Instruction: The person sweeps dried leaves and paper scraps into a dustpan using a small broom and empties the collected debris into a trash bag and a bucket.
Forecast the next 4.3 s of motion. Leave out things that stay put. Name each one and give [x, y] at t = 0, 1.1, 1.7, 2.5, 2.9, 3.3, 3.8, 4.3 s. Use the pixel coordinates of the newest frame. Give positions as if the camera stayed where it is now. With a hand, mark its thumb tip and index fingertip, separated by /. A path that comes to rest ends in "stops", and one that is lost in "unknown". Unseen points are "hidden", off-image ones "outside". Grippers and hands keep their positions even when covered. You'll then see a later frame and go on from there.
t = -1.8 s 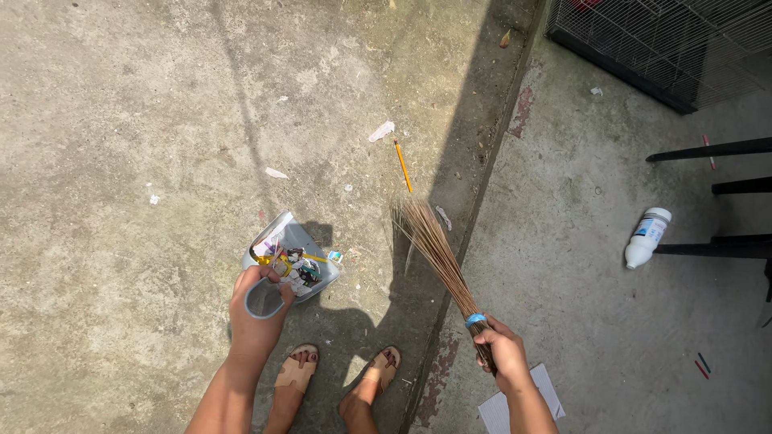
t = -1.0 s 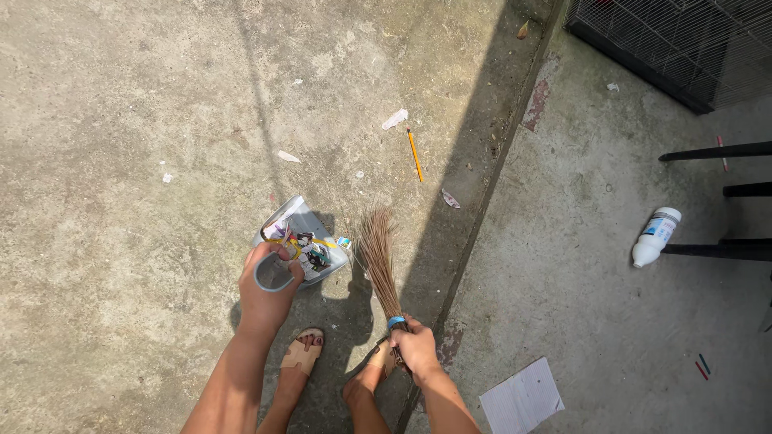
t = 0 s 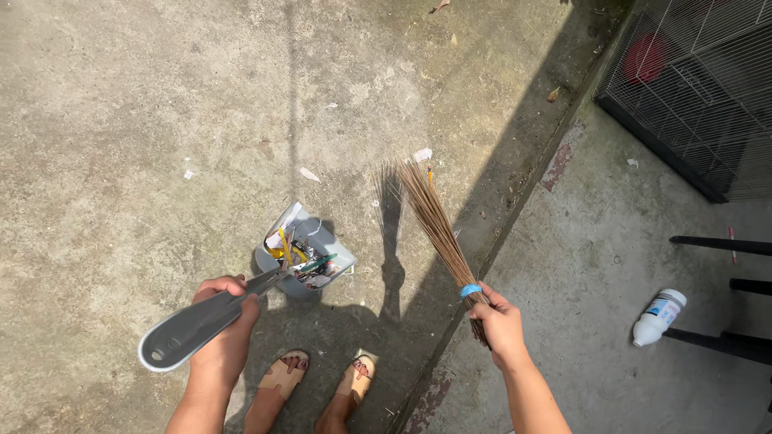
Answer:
stick broom with blue band: [446, 247] [400, 229] [399, 256] [430, 307] [328, 360] [346, 299] [375, 324] [372, 331]
gray long-handled dustpan: [299, 253] [296, 249] [309, 252] [263, 301] [231, 332] [212, 341] [201, 355] [235, 341]
long pink-white wrapper scrap: [460, 249] [460, 249] [460, 249] [382, 265] [332, 266] [332, 266] [332, 266] hidden
left hand: [256, 299]/[242, 292] [259, 249]/[245, 245] [275, 255]/[263, 247] [215, 370]/[205, 359] [193, 397]/[179, 389] [201, 389]/[185, 381] [205, 407]/[190, 396] [175, 406]/[156, 398]
right hand: [475, 312]/[477, 286] [445, 259]/[434, 238] [457, 310]/[452, 283] [471, 383]/[472, 352] [361, 424]/[367, 391] [367, 353]/[367, 328] [390, 377]/[395, 353] [437, 419]/[432, 380]

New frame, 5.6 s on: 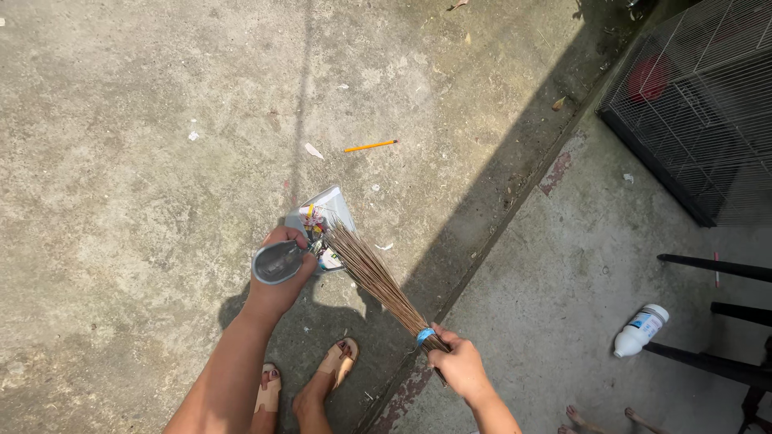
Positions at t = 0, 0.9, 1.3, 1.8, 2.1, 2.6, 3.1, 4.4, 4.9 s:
stick broom with blue band: [386, 293] [379, 280] [323, 299] [310, 259] [413, 355] [441, 328] [390, 363] [229, 421] outside
gray long-handled dustpan: [318, 231] [224, 254] [231, 279] [223, 250] [267, 284] [327, 309] [317, 349] [157, 404] outside
left hand: [310, 255]/[301, 244] [202, 308]/[188, 296] [189, 315]/[175, 303] [214, 291]/[200, 283] [236, 344]/[233, 325] [299, 337]/[296, 323] [280, 387]/[273, 376] [140, 432]/[125, 429] outside
right hand: [432, 356]/[430, 335] [417, 359]/[419, 324] [350, 365]/[356, 341] [346, 315]/[352, 286] [404, 432]/[422, 411] [439, 406]/[451, 382] outside/[421, 427] outside outside

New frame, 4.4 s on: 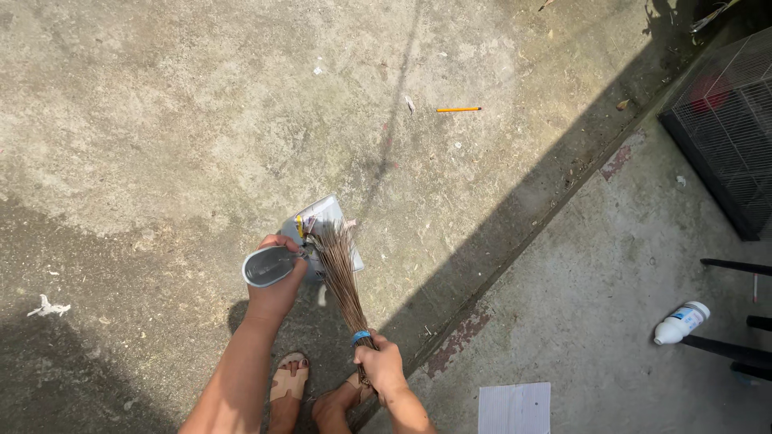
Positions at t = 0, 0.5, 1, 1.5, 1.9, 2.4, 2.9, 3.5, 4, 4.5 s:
stick broom with blue band: [344, 293] [252, 272] outside hidden hidden hidden hidden hidden hidden hidden
gray long-handled dustpan: [318, 240] [186, 228] outside hidden hidden hidden hidden hidden hidden hidden
left hand: [301, 260]/[294, 252] [81, 297]/[38, 293] unknown
right hand: [356, 346]/[357, 326] [314, 340]/[314, 290] outside unknown

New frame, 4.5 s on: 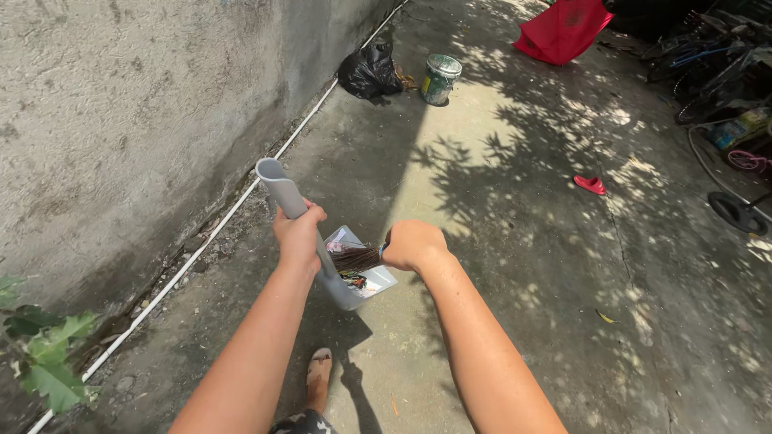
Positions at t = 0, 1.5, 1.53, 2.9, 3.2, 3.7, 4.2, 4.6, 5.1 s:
stick broom with blue band: [359, 258] [455, 27] [455, 27] [467, 23] [468, 25] [475, 30] [481, 21] [476, 23] [472, 21]
gray long-handled dustpan: [350, 269] [448, 23] [448, 22] [454, 9] [453, 8] [454, 11] [457, 11] [454, 10] [460, 18]
left hand: [322, 204]/[308, 196] [440, 5]/outside [442, 5]/outside [463, 4]/[460, 1] [465, 5]/[461, 1] [468, 17]/[467, 13] [471, 15]/[470, 11] [466, 13]/[463, 10] [460, 12]/[456, 10]
right hand: [391, 250]/[395, 249] [467, 32]/[467, 34] [468, 32]/[468, 34] [475, 25]/[473, 26] [477, 26]/[474, 28] [485, 30]/[483, 33] [493, 21]/[491, 24] [490, 22]/[488, 27] [484, 21]/[483, 25]

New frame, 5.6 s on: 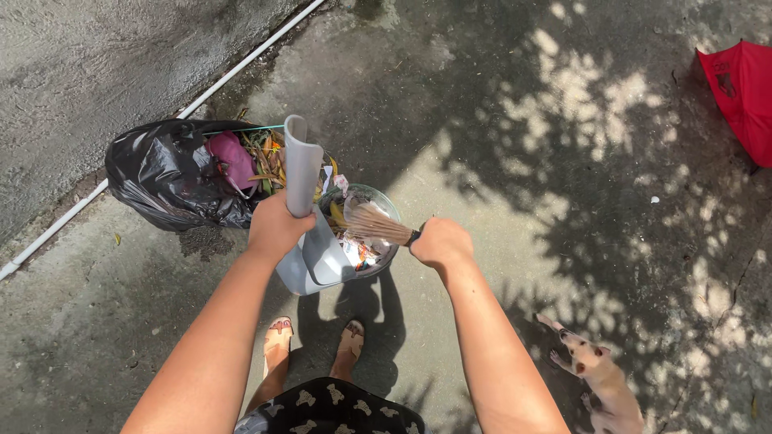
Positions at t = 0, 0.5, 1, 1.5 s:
stick broom with blue band: [384, 228] [370, 191] [384, 208] [357, 244]
gray long-handled dustpan: [311, 258] [294, 265] [294, 281] [276, 284]
left hand: [313, 218]/[304, 201] [289, 226]/[279, 208] [291, 241]/[278, 215] [265, 247]/[249, 220]
right hand: [422, 238]/[427, 237] [404, 224]/[405, 219] [427, 235]/[432, 229] [414, 247]/[423, 242]

